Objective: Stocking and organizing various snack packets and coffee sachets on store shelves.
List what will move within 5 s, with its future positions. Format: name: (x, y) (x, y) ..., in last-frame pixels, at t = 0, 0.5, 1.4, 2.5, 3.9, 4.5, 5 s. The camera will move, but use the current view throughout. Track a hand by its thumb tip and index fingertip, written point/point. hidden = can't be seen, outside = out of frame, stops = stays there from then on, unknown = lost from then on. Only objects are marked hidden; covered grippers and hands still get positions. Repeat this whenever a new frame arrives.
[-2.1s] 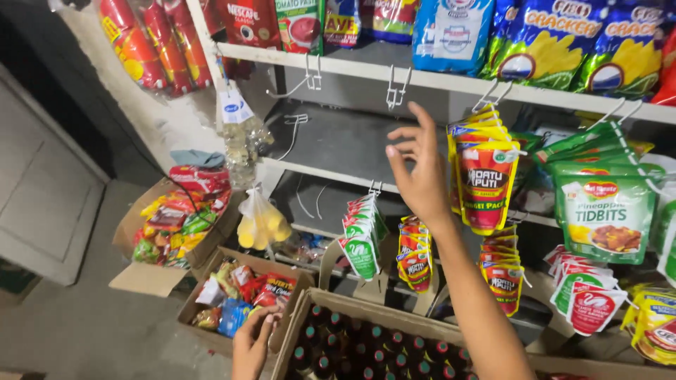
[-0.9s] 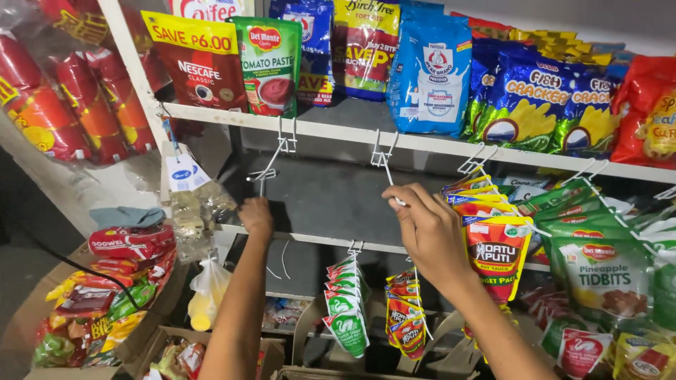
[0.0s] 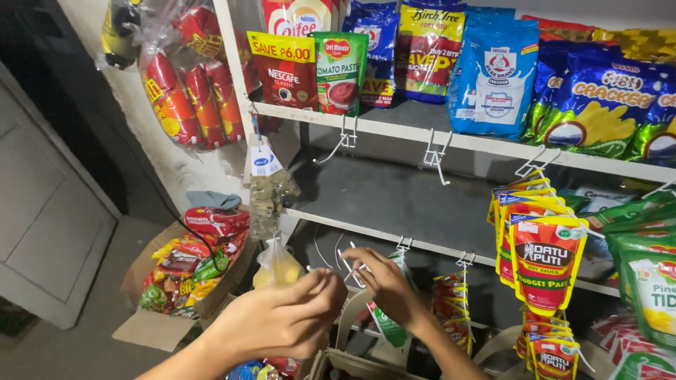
white wire display hook: (346, 268) (281, 188) (254, 123) (262, 122) (262, 122) hidden hidden
left hand: (313, 314)/(333, 289) (274, 201)/(278, 191) (254, 125)/(258, 119) (349, 133)/(345, 105) (281, 275)/(279, 254) outside outside
right hand: (353, 269)/(344, 254) (291, 198)/(300, 183) (373, 202)/(368, 200) (418, 143)/(433, 117) (413, 279)/(433, 248) outside outside

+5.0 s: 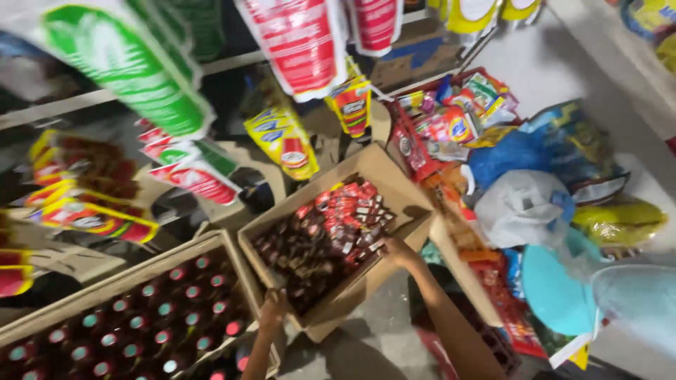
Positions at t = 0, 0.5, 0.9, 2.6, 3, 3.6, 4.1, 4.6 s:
cardboard box of coffee sachets: (336, 241) (355, 237) (365, 234) (172, 318) (80, 367) (43, 356) outside outside
left hand: (284, 288)/(283, 280) (300, 293)/(294, 296) (307, 291)/(303, 294) outside outside outside outside outside
right hand: (379, 248)/(377, 243) (425, 205)/(430, 194) (429, 198)/(437, 191) unknown

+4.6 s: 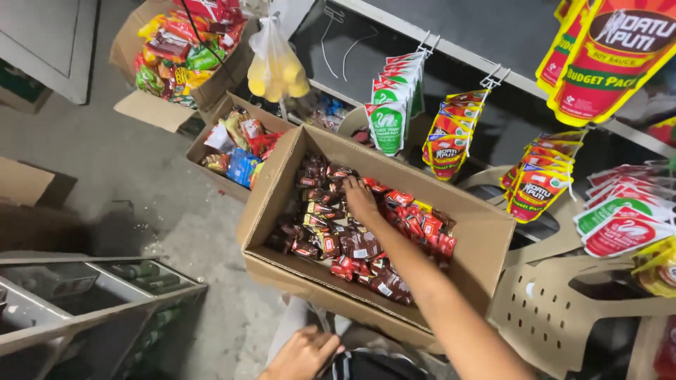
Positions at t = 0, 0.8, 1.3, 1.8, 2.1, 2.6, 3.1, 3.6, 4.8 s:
brown Great Taste coffee sachet: (343, 188) (309, 202) (291, 153) (371, 49) outside outside outside outside hidden
left hand: (340, 351)/(329, 347) (327, 201)/(323, 188) (305, 137)/(297, 133) (370, 1)/(363, 12) outside outside outside outside (312, 190)/(315, 175)
right hand: (352, 200)/(345, 179) (332, 185)/(335, 181) (320, 137)/(324, 132) (414, 10)/outside outside outside outside outside (350, 238)/(348, 225)

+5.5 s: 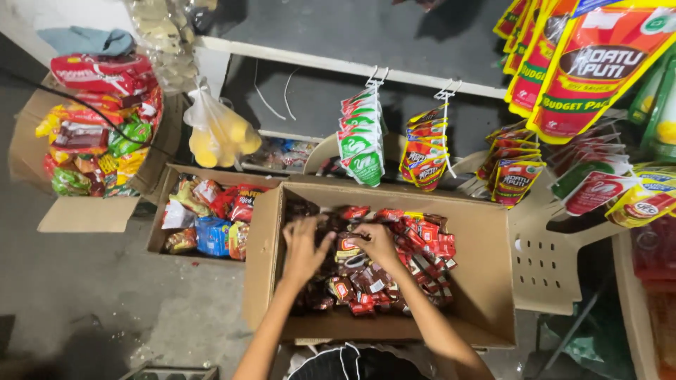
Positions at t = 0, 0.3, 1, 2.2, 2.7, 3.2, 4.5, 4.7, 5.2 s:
brown Great Taste coffee sachet: (350, 250) (352, 230) (370, 250) (370, 254) (381, 249) (378, 232) (442, 15) outside outside
brown Great Taste coffee sachet: hidden hidden (327, 263) (341, 236) (344, 218) (336, 201) (303, 130) (324, 135) (388, 70)
left hand: (330, 231)/(322, 219) (344, 214)/(343, 210) (318, 236)/(315, 232) (370, 238)/(364, 226) (383, 254)/(360, 228) (380, 221)/(358, 196) (286, 111)/(288, 91) (309, 110)/(312, 90) (389, 33)/outside
right hand: (349, 240)/(354, 233) (360, 216)/(357, 204) (399, 258)/(387, 251) (378, 226)/(380, 223) (393, 255)/(404, 226) (389, 205)/(395, 196) outside outside outside

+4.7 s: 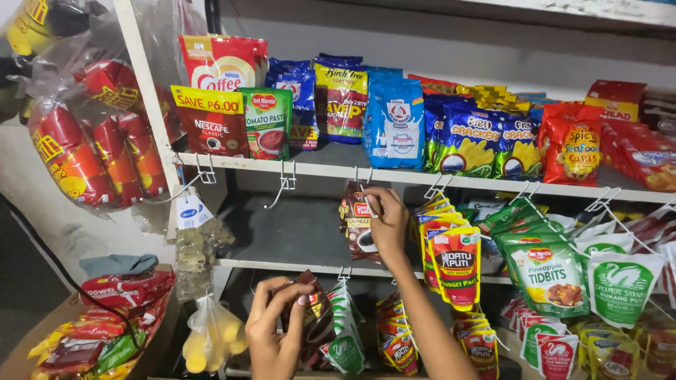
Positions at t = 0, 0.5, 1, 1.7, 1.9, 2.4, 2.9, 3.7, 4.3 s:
brown Great Taste coffee sachet: (363, 224) (365, 203) (365, 203) (365, 203) (365, 203) (365, 203) (365, 203) (365, 203) hidden
brown Great Taste coffee sachet: (311, 311) (342, 272) (377, 268) (388, 247) (383, 233) (385, 234) (368, 209) (370, 218) hidden
left hand: (301, 297)/(303, 286) (340, 255)/(335, 237) (376, 241)/(359, 219) (381, 224)/(387, 225) (372, 213)/(376, 210) (375, 207)/(375, 205) (363, 197)/(362, 194) (364, 237)/(350, 217) outside
right hand: (368, 197)/(367, 192) (374, 190)/(390, 172) (389, 235)/(390, 229) (408, 215)/(402, 224) (401, 205)/(395, 218) (396, 199)/(396, 217) (379, 191)/(379, 204) (376, 243)/(388, 228) outside

